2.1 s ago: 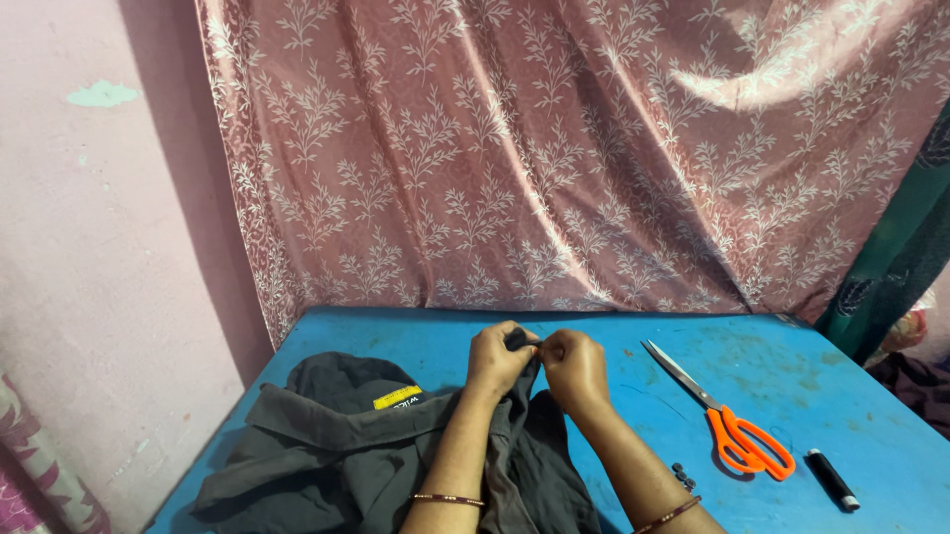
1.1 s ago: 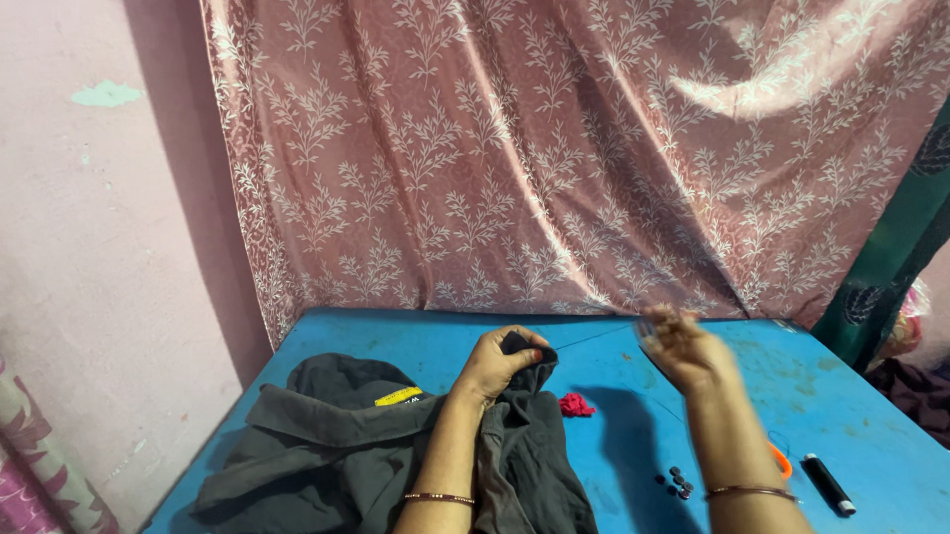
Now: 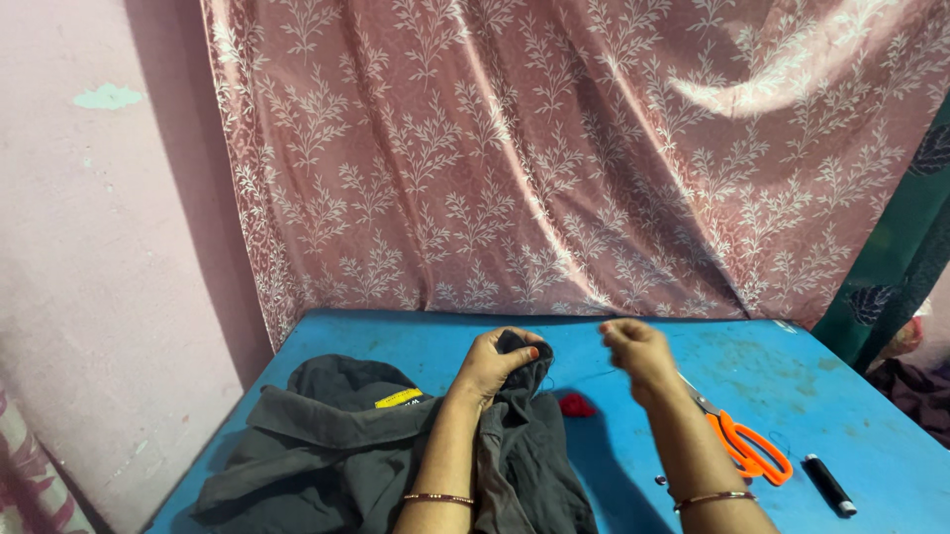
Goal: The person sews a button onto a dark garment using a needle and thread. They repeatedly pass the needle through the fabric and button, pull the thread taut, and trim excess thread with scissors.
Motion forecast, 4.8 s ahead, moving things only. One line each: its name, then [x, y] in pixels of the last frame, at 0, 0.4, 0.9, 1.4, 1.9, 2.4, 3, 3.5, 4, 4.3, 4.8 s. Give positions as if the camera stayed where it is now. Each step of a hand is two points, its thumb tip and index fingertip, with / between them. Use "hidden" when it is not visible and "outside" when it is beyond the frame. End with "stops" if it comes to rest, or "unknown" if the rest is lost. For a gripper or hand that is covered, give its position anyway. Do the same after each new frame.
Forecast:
needle with black thread: [604, 329] [560, 337] [609, 317] [724, 320] [723, 348] [541, 343] stops
left hand: [537, 353]/[537, 344] [543, 359]/[549, 348] [539, 354]/[540, 342] [530, 351]/[532, 340] [524, 347]/[524, 337] [529, 335]/[517, 313] [519, 332]/[527, 341] [514, 332]/[518, 334] stops
right hand: [604, 329]/[601, 328] [573, 339]/[555, 333] [627, 320]/[626, 320] [749, 318]/[739, 316] [727, 346]/[743, 360] [546, 343]/[545, 344] [558, 345]/[543, 330] [542, 352]/[541, 349] stops

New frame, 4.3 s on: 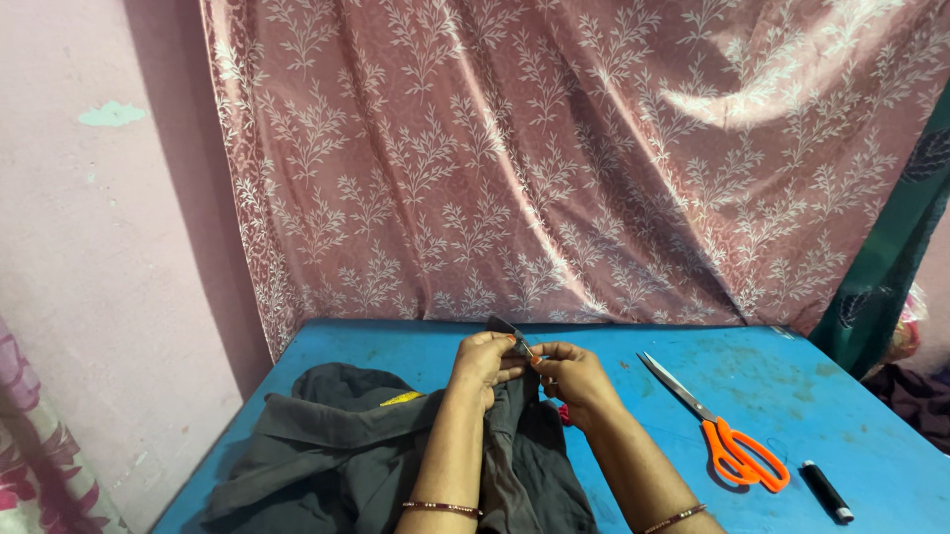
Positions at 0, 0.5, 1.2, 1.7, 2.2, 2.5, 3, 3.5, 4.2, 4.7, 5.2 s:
needle with black thread: [528, 352] [530, 351] [544, 351] [595, 336] [638, 311] [835, 351] [868, 382] [542, 332] [520, 346] [525, 345] [557, 329]
left hand: [510, 337]/[516, 339] [513, 337]/[519, 340] [539, 353]/[534, 350] [545, 348]/[544, 349] [524, 344]/[521, 348] [491, 335]/[487, 343] [464, 328]/[468, 333] [503, 333]/[508, 338] [501, 333]/[506, 339] [517, 338]/[522, 343] [540, 357]/[538, 356]
right hand: [534, 362]/[531, 357] [532, 356]/[533, 356] [556, 353]/[552, 345] [591, 343]/[596, 340] [678, 297]/[671, 298] [880, 352]/[903, 348] [904, 380]/[911, 375] [549, 336]/[545, 331] [531, 357]/[526, 348] [530, 346]/[532, 348] [567, 339]/[557, 329]

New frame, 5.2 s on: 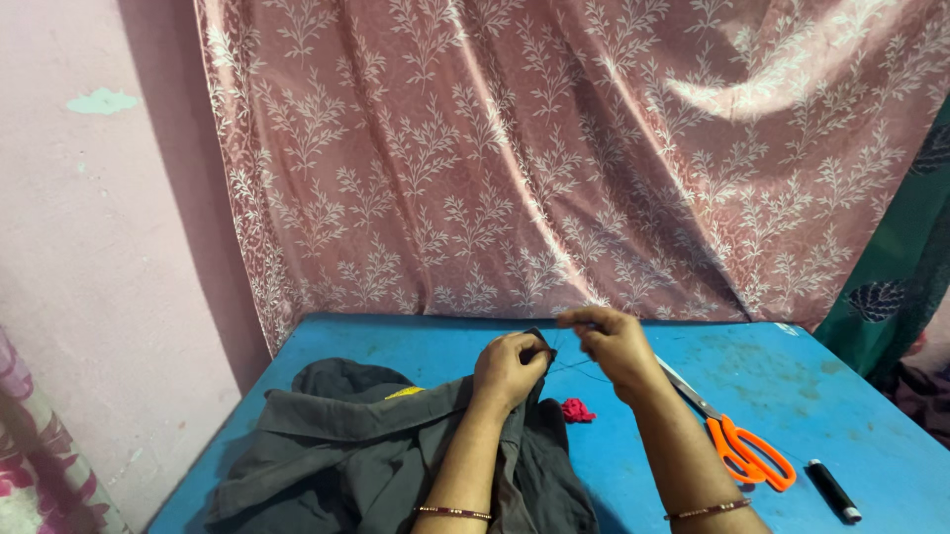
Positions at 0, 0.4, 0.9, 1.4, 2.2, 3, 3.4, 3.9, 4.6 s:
needle with black thread: [564, 325] [600, 346] [555, 343] [818, 337] [866, 371] [542, 354] [538, 349] [540, 349] [555, 346]
left hand: [547, 353]/[545, 352] [543, 342]/[538, 341] [546, 350]/[546, 343] [516, 331]/[509, 331] [460, 329]/[455, 332] [530, 333]/[524, 332] [531, 341]/[534, 335] [533, 345]/[544, 328] [542, 344]/[541, 344]
right hand: [574, 335]/[564, 324] [610, 347]/[605, 340] [559, 336]/[564, 336] [869, 318]/[868, 318] [913, 357]/[912, 345] [549, 351]/[545, 351] [543, 353]/[547, 349] [539, 354]/[544, 348] [565, 345]/[565, 343]

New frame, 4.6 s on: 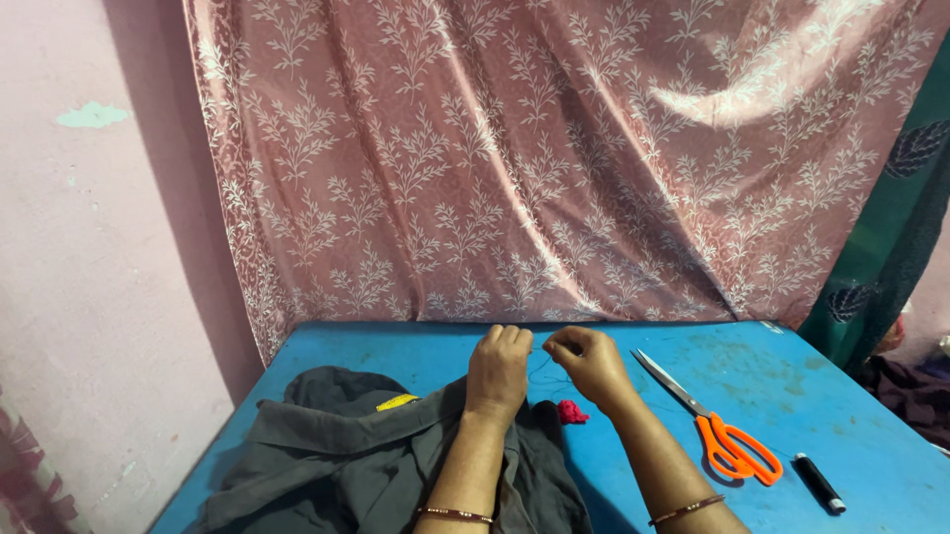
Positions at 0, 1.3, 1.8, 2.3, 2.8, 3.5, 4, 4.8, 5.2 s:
orange-handled scissors: [710, 421] [713, 379] [673, 423] [650, 436] [640, 439] [634, 434] [631, 434] [730, 448] [809, 503]
needle with black thread: [540, 350] [550, 364] [543, 357] [543, 359] [543, 361] [542, 359] [544, 361] [547, 357] [579, 338]
left hand: [527, 348]/[527, 349] [523, 353]/[515, 353] [519, 338]/[515, 343] [520, 336]/[516, 341] [522, 335]/[519, 341] [520, 334]/[517, 342] [519, 338]/[520, 341] [533, 307]/[535, 315] [594, 293]/[591, 299]
right hand: [550, 349]/[550, 347] [716, 430]/[724, 392] [705, 478]/[675, 411] [670, 473]/[649, 428] [660, 481]/[638, 436] [655, 475]/[637, 431] [649, 486]/[638, 431] [729, 471]/[736, 441] [622, 309]/[605, 293]

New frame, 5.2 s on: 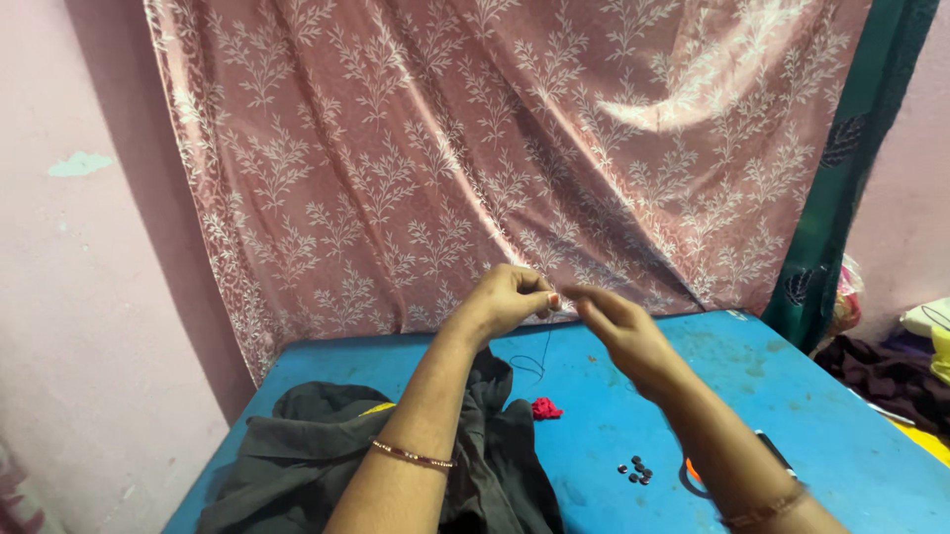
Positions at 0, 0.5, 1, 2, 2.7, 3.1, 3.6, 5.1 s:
needle with black thread: [546, 341] [568, 349] [589, 355] [584, 347] [577, 337] [578, 338] [581, 353] [574, 355]
left hand: [556, 298]/[555, 304] [551, 281]/[558, 289] [571, 288]/[569, 288] [572, 268]/[581, 284] [577, 286]/[579, 283] [570, 284]/[573, 291] [543, 268]/[549, 274] [557, 281]/[557, 291]
right hand: [583, 311]/[569, 297] [573, 297]/[568, 297] [588, 294]/[591, 287] [595, 280]/[594, 279] [597, 279]/[592, 277] [603, 275]/[600, 276] [596, 285]/[591, 284] [564, 293]/[563, 293]

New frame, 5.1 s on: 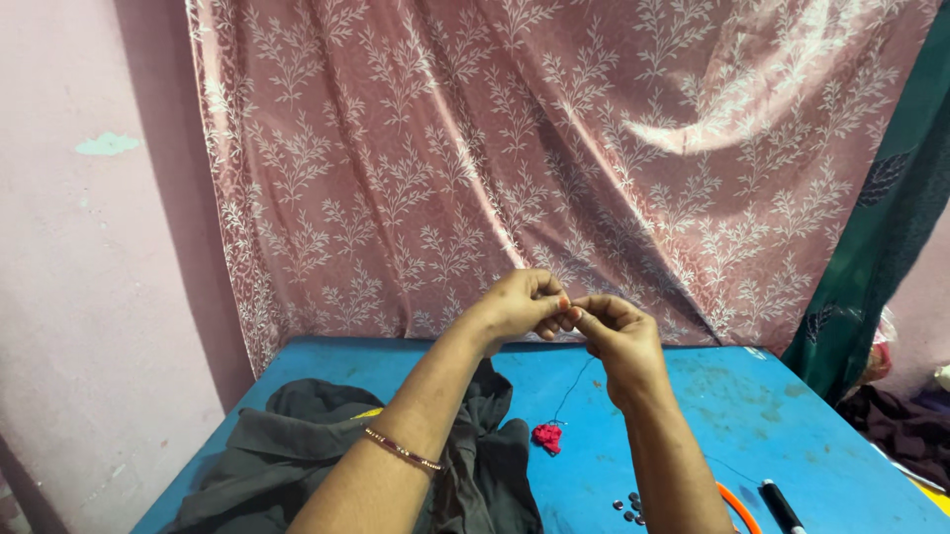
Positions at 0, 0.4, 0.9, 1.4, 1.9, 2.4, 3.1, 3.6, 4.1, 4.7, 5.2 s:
dark grey shirt: [344, 457] [344, 457] [344, 457] [344, 457] [344, 457] [344, 457] [344, 457] [344, 457] [344, 457] [352, 467] [250, 456]
needle with black thread: [577, 374] [567, 331] [560, 361] [563, 363] [563, 369] [560, 366] [556, 358] [606, 325] [682, 321] [676, 359] [515, 352]
left hand: [567, 297]/[565, 307] [556, 281]/[559, 291] [560, 308]/[561, 293] [566, 305]/[553, 283] [544, 293]/[543, 281] [565, 309]/[563, 315] [522, 290]/[526, 298] [286, 288]/[293, 289] [384, 316]/[391, 320] [487, 381]/[462, 360] [497, 326]/[485, 325]
right hand: [572, 310]/[571, 309] [569, 311]/[573, 304] [568, 314]/[567, 306] [573, 307]/[574, 302] [582, 303]/[579, 299] [583, 304]/[581, 299] [576, 312]/[575, 306] [617, 319]/[618, 319] [725, 316]/[717, 308] [721, 297]/[731, 289] [521, 349]/[525, 380]

